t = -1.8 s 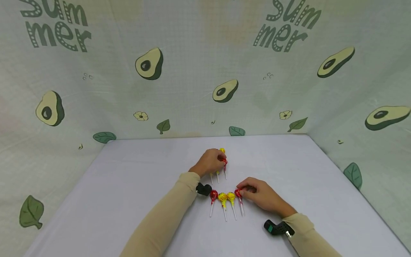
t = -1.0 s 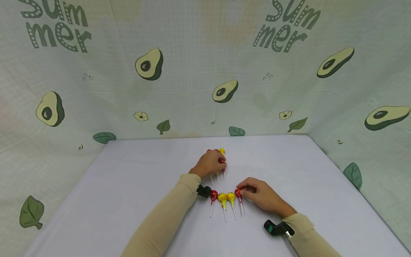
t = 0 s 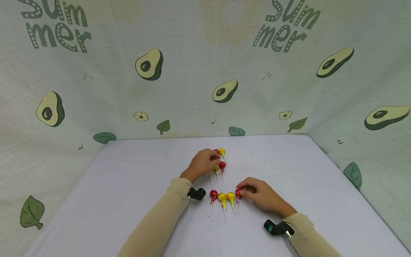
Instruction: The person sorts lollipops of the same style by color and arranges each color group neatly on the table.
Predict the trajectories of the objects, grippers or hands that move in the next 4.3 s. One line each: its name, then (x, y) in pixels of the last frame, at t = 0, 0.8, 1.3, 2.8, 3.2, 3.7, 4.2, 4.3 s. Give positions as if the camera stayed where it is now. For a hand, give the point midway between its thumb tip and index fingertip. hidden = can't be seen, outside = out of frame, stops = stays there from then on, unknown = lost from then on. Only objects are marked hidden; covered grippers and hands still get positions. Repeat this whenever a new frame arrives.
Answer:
red lollipop: (222, 168) (222, 168) (223, 168) (223, 163) (213, 161) (203, 157) stops
left hand: (221, 162) (219, 165) (223, 164) (224, 161) (215, 157) (204, 154) stops

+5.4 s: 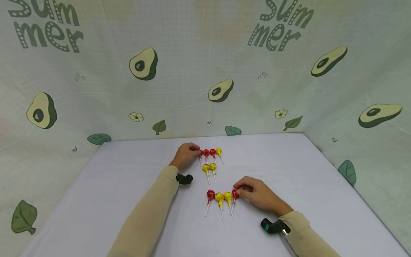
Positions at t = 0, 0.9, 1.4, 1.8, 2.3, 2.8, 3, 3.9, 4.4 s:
yellow lollipop: (220, 153) (220, 153) (220, 153) (220, 153) (221, 154) (223, 155) (222, 155) (217, 150) (207, 157)
left hand: (200, 152) (202, 144) (215, 146) (219, 149) (221, 150) (223, 151) (224, 151) (219, 147) (209, 154)

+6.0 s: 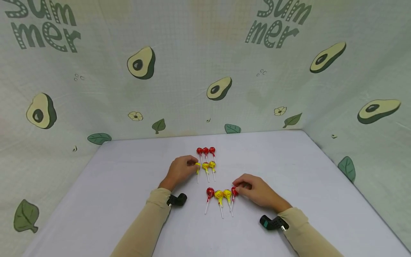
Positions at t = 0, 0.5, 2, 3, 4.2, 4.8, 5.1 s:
red lollipop: (234, 195) (234, 195) (234, 194) (235, 194) (232, 171) (225, 158) (222, 152)
left hand: (199, 166) (200, 167) (205, 185) (211, 194) stops
right hand: (236, 190) (236, 190) (236, 192) (237, 194) (235, 168) (228, 154) (225, 148)

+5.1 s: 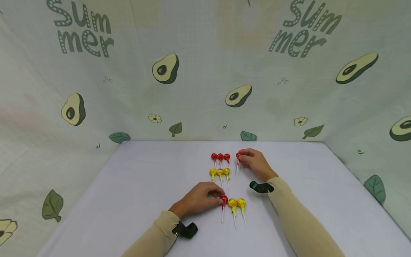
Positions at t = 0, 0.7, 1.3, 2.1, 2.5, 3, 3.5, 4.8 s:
right hand: (241, 155) (237, 154) (235, 155) (235, 156) (236, 156) (238, 157) (239, 157) (245, 175)

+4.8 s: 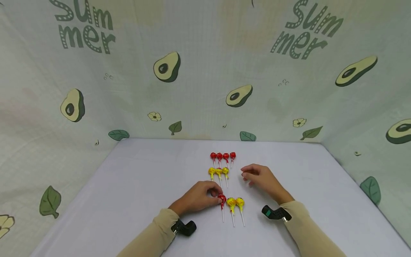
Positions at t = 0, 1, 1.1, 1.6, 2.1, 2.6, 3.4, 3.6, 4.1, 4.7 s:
red lollipop: (222, 202) (221, 198) (221, 196) (223, 186) (227, 175) (226, 167) (234, 159) (233, 159) (234, 155) (236, 154)
left hand: (223, 201) (223, 195) (222, 194) (223, 183) (228, 172) (228, 165) (236, 158) (235, 157) (237, 152) (239, 150)
right hand: (244, 175) (244, 199) (243, 200) stops

